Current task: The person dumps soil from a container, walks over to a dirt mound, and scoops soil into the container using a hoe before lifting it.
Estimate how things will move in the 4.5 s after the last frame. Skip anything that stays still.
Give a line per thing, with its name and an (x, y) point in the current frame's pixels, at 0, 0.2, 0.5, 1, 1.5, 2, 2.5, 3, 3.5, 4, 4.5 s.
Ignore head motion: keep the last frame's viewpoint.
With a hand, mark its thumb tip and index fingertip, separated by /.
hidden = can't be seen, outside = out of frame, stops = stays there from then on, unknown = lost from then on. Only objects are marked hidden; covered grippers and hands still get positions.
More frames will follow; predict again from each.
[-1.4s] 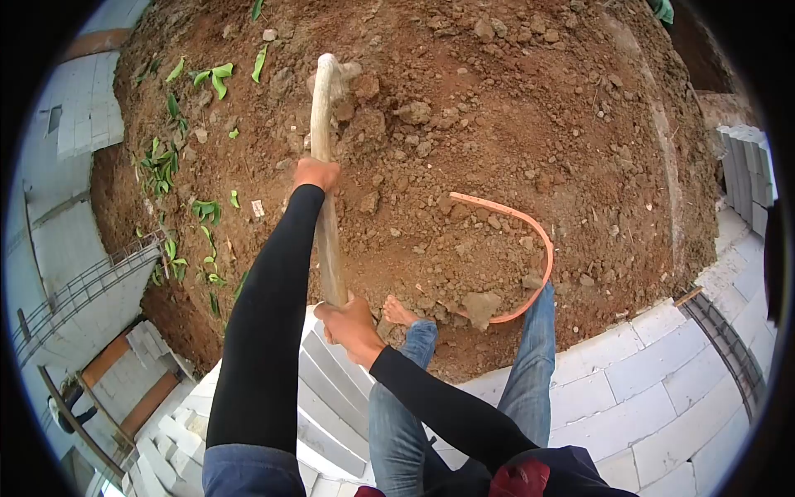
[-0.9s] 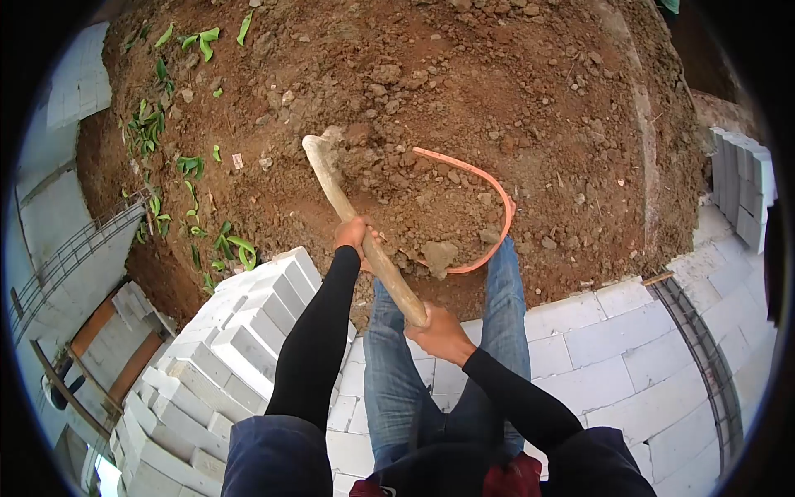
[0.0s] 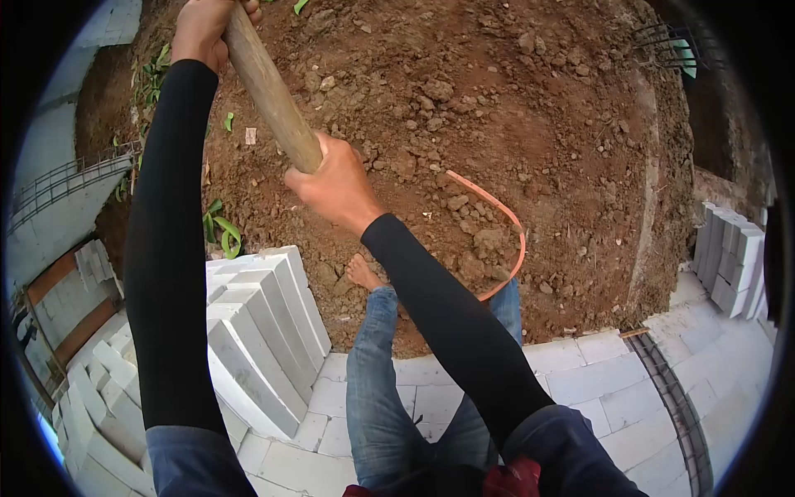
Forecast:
wooden-handled hoe: (248, 52) (299, 33) (377, 221) (464, 335) (561, 226) (614, 234) (589, 212) stops
orange plastic scoop basket: (466, 239) (466, 239) (466, 239) (466, 239) (466, 239) (466, 239) (466, 239) (466, 239) (466, 239) (455, 255) (444, 259)
left hand: outside (318, 30)/(308, 36) (405, 231)/(393, 231) (541, 359)/(536, 363) (557, 316)/(543, 306) (413, 347)/(405, 340) (428, 333)/(433, 341) (426, 299)/(428, 310) (419, 304)/(431, 311) (407, 299)/(425, 302) (404, 296)/(421, 305)
right hand: (305, 185)/(312, 169) (313, 181)/(321, 175) (410, 377)/(412, 364) (594, 432)/(596, 418) (624, 390)/(634, 365) (667, 323)/(672, 306) (617, 266)/(632, 245) (498, 255)/(514, 253) (508, 210)/(512, 209) (483, 212)/(494, 222) (480, 208)/(493, 220)

